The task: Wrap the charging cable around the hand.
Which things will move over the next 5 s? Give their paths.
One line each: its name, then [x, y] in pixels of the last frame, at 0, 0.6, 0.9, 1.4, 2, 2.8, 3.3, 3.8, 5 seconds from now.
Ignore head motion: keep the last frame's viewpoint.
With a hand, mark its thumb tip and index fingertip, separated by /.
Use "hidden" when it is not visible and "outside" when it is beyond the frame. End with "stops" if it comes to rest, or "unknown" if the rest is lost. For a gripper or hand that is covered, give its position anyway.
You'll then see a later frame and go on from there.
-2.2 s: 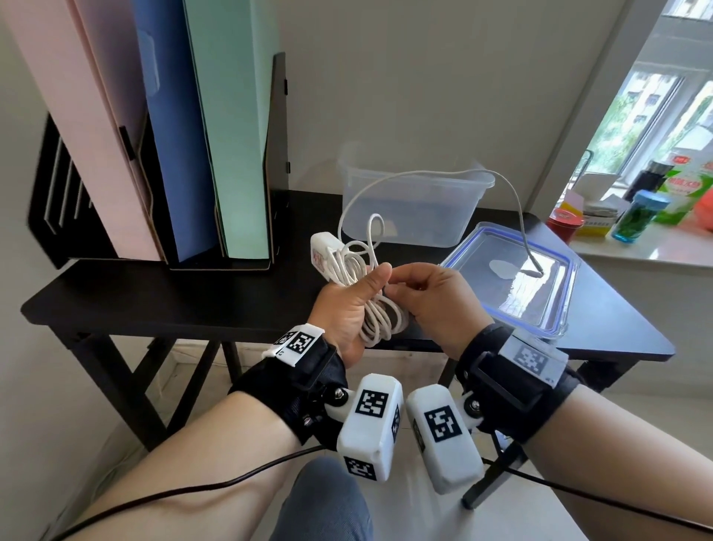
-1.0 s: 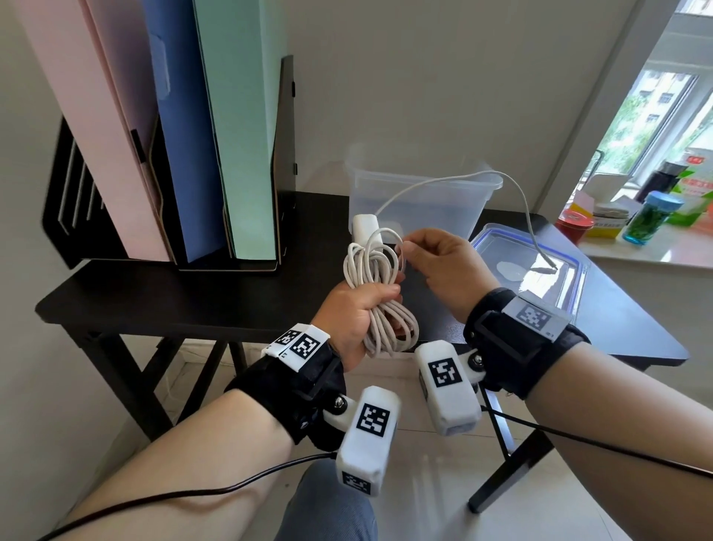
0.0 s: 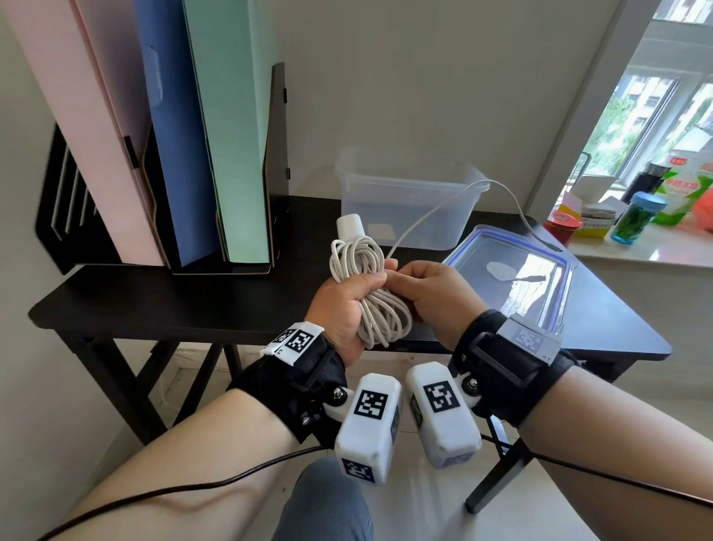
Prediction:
white charging cable with plug: [367, 279] [355, 263] [344, 247] [322, 247] [323, 274] [372, 296] [364, 291] [363, 287] [365, 274]
left hand: [381, 276]/[399, 268] [368, 243]/[389, 249] [352, 228]/[361, 227] [335, 230]/[343, 236] [346, 265]/[343, 273] [399, 307]/[400, 300] [379, 305]/[385, 291] [378, 299]/[384, 287] [379, 255]/[396, 265]
right hand: [376, 270]/[389, 290] [395, 288]/[374, 306] [377, 323]/[371, 322] [386, 317]/[384, 319] [406, 309]/[404, 312] [384, 284]/[396, 273] [427, 261]/[425, 263] [411, 261]/[410, 270] [354, 312]/[368, 272]

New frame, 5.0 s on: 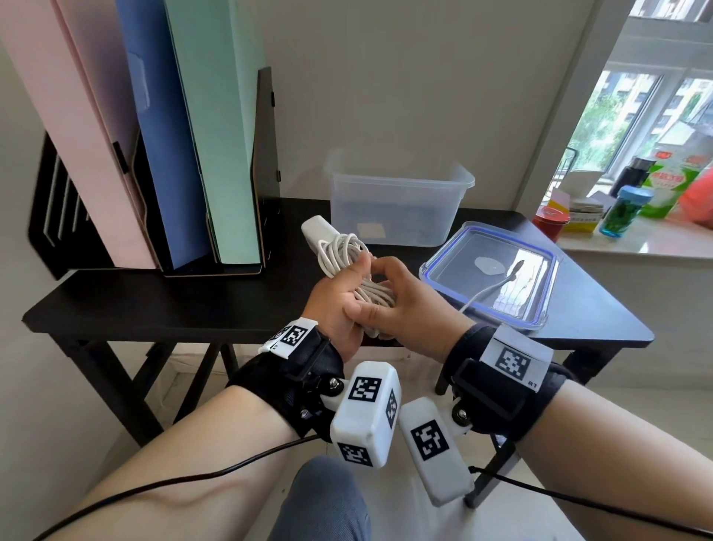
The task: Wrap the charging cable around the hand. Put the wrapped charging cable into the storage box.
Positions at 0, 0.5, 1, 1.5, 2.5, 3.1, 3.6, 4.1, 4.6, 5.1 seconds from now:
white charging cable with plug: [352, 270] [363, 270] [379, 280] [406, 293] [402, 274] [397, 253] [391, 245] [384, 260] [385, 270] [392, 254]
left hand: [366, 251]/[382, 260] [363, 247]/[393, 262] [371, 264]/[341, 251] [398, 336]/[406, 250] [391, 278]/[386, 278] [385, 267]/[375, 258] [381, 267]/[371, 266] [370, 281]/[360, 281] [366, 290]/[354, 283] [383, 261]/[385, 259]
right hand: [341, 306]/[355, 269] [376, 305]/[376, 273] [395, 303]/[389, 281] [407, 314]/[398, 295] [425, 245]/[412, 277] [428, 268]/[429, 233] [429, 254]/[439, 231] [425, 237]/[427, 237] [411, 227]/[407, 227] [418, 237]/[409, 241]

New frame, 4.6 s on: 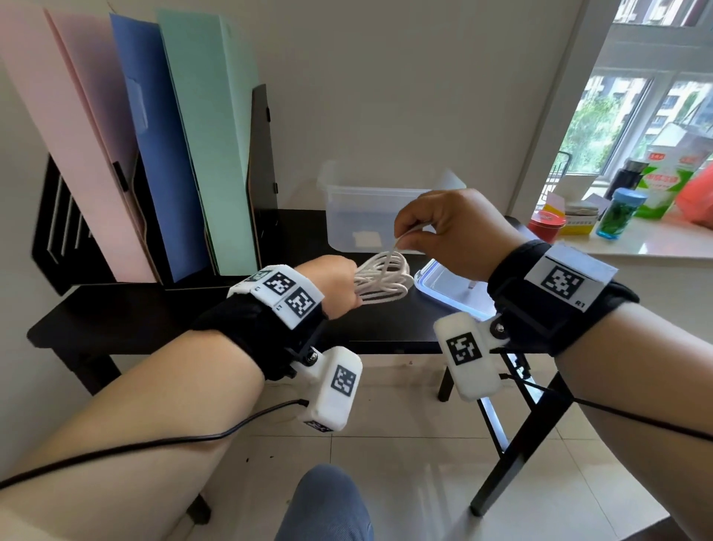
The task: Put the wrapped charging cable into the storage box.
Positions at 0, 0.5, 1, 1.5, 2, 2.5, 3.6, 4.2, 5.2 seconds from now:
white charging cable with plug: [379, 279] [386, 263] [367, 227] [381, 257] [398, 287] [377, 246] [393, 283] [379, 245] [380, 246]
left hand: [361, 299]/[349, 292] [376, 270]/[378, 268] [363, 240]/[354, 236] [367, 268]/[361, 252] [381, 284]/[384, 277] [378, 270]/[389, 251] [359, 278]/[384, 254] [395, 279]/[391, 232] [393, 245]/[407, 254]
right hand: [402, 237]/[398, 237] [410, 245]/[402, 250] [398, 264]/[398, 278] [403, 239]/[401, 248] [395, 241]/[403, 238] [406, 256]/[402, 262] [391, 247]/[393, 249] [395, 246]/[400, 257] [406, 236]/[405, 230]

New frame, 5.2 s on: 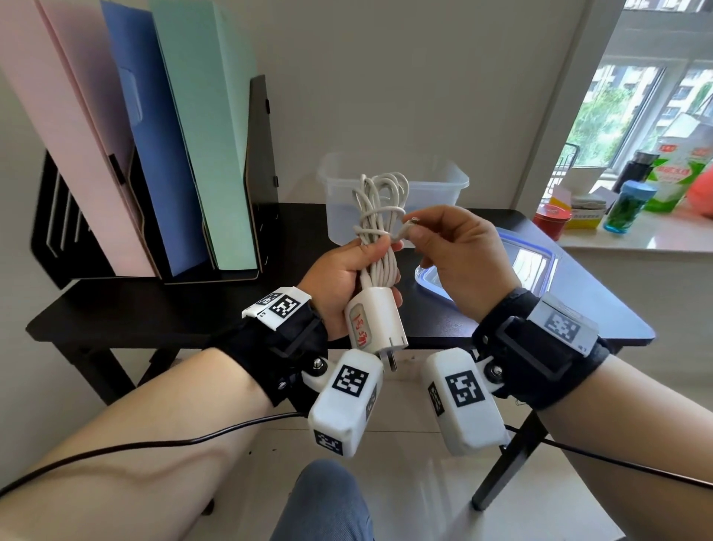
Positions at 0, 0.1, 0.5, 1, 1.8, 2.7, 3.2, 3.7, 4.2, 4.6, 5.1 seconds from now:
white charging cable with plug: [378, 240] [379, 243] [381, 249] [381, 246] [377, 259] [386, 262] [389, 257] [387, 255] [393, 239] [390, 240] [386, 238]
left hand: [391, 239]/[405, 248] [391, 243]/[406, 248] [385, 241]/[400, 259] [412, 256]/[406, 266] [408, 282]/[407, 273] [399, 272]/[404, 246] [398, 263]/[402, 242] [394, 256]/[394, 244] [400, 239]/[398, 228] [398, 239]/[392, 231] [389, 233]/[394, 229]
right hand: [404, 229]/[404, 223] [406, 232]/[406, 225] [393, 262]/[392, 252] [386, 265]/[392, 246] [398, 265]/[387, 257] [393, 270]/[401, 265] [399, 266]/[406, 268] [396, 262]/[404, 260] [402, 245]/[413, 246] [403, 241]/[413, 241] [404, 245]/[401, 242]

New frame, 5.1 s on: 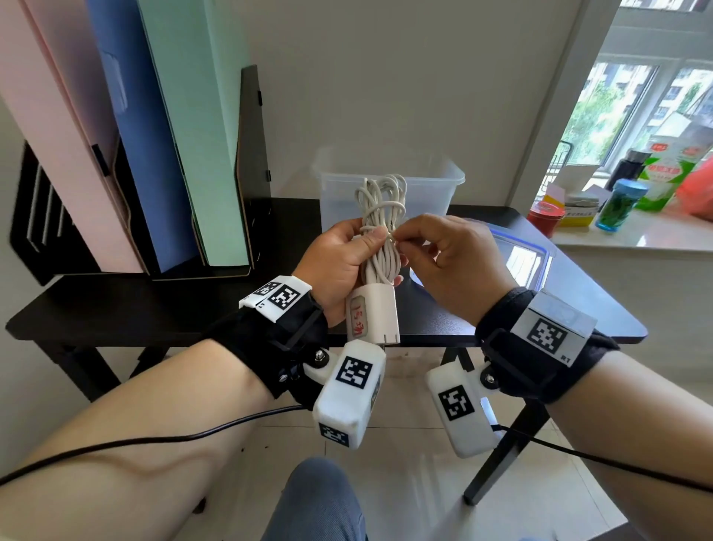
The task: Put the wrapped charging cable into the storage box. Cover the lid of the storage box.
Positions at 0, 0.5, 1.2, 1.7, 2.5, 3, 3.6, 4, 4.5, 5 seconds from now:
white charging cable with plug: [381, 234] [361, 219] [361, 166] [365, 106] [374, 156] [381, 198] stops
clear lid with blue rim: [516, 262] [516, 262] [516, 262] [516, 262] [516, 262] [516, 262] [516, 262] [516, 262] [529, 242] [560, 229]
left hand: [384, 230]/[389, 226] [377, 213]/[367, 201] [348, 171]/[341, 167] [357, 137]/[345, 120] [355, 166]/[336, 151] [354, 163]/[340, 158] [374, 156]/[361, 139] [414, 212]/[411, 205] [438, 274]/[420, 259] [440, 269]/[415, 250]
right hand: [399, 242]/[396, 239] [361, 280]/[377, 229] [402, 215]/[397, 163] [417, 144]/[407, 98] [405, 177]/[395, 168] [415, 164]/[402, 164] [459, 152]/[450, 146] [499, 227]/[507, 217] [526, 278]/[547, 272] [542, 265]/[537, 261]

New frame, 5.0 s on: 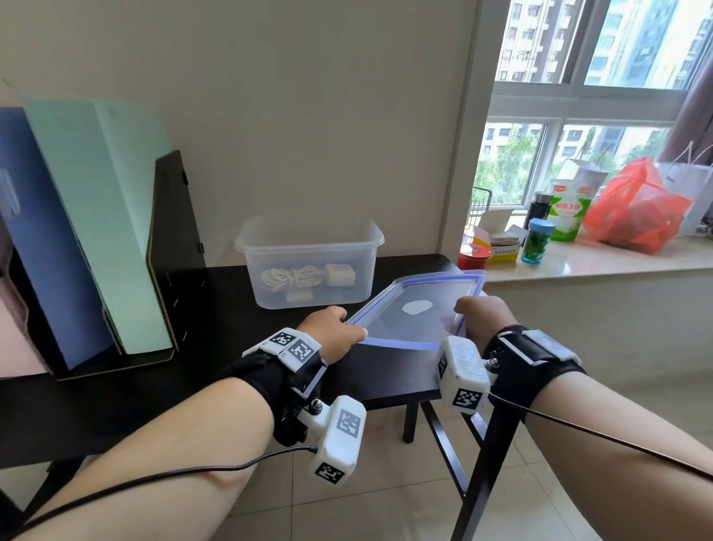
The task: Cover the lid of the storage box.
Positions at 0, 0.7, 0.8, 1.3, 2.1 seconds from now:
clear lid with blue rim: [414, 310] [401, 219] [391, 204] [316, 191] [283, 224]
left hand: [364, 331]/[343, 311] [323, 271]/[308, 256] [304, 256]/[286, 241] [264, 241]/[239, 234] [267, 254]/[227, 220]
right hand: [458, 314]/[454, 311] [426, 201]/[424, 207] [411, 195]/[410, 198] [344, 218]/[346, 194] [317, 251]/[309, 230]

